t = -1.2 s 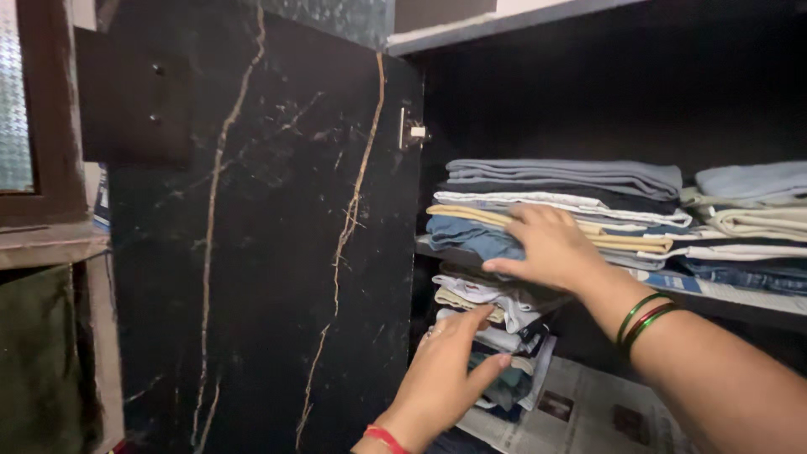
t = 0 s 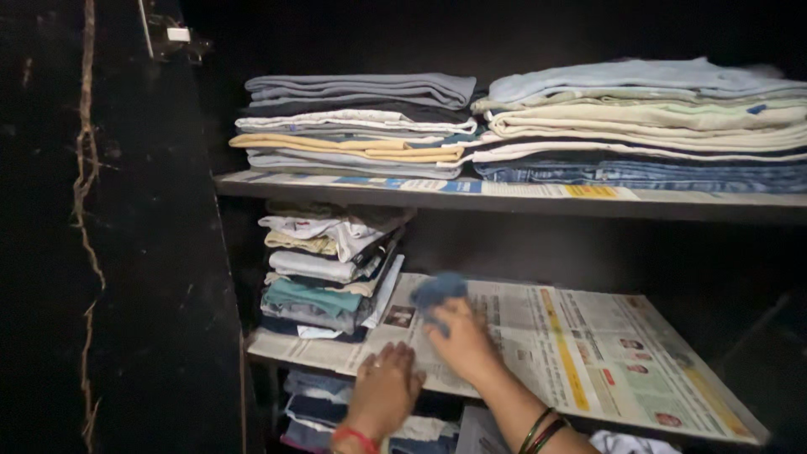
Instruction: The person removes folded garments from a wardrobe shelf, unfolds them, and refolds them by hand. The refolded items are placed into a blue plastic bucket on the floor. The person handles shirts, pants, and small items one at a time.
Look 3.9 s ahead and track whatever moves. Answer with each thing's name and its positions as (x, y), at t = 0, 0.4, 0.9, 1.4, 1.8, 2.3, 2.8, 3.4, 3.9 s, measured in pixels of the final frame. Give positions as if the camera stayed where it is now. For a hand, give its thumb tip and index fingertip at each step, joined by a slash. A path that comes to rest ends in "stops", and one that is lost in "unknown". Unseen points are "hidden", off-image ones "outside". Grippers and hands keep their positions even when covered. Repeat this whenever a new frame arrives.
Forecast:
blue cloth: (438, 298) (439, 324) (577, 338) (434, 316) (578, 315) (412, 297) (465, 279) (601, 294) (646, 345)
left hand: (422, 369)/(410, 345) (425, 378)/(417, 350) (429, 378)/(416, 350) (429, 380)/(416, 349) (435, 365)/(415, 352) (480, 357)/(469, 347) (482, 349)/(468, 321) (595, 351)/(577, 323) (614, 358)/(591, 327)
right hand: (426, 326)/(429, 309) (439, 342)/(428, 330) (584, 340)/(574, 322) (444, 328)/(429, 320) (584, 323)/(586, 313) (427, 305)/(413, 301) (469, 293)/(462, 286) (602, 300)/(606, 302) (635, 319)/(640, 312)

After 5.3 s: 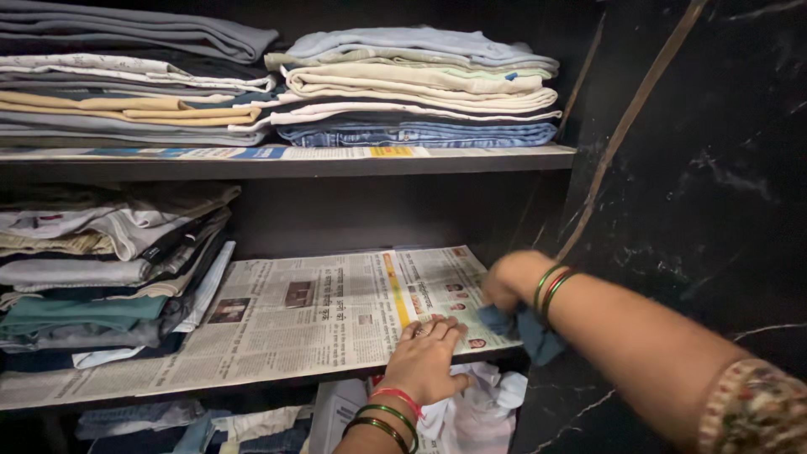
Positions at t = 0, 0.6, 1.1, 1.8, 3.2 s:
blue cloth: (523, 330) (430, 295) (422, 293) (518, 341) (436, 322)
left hand: (467, 385)/(460, 329) (469, 386)/(457, 326) (473, 383)/(459, 327) (467, 387)/(461, 329) (368, 338)/(366, 316)
right hand: (512, 314)/(501, 313) (441, 311)/(432, 300) (451, 305)/(426, 295) (506, 324)/(513, 320) (416, 292)/(410, 270)

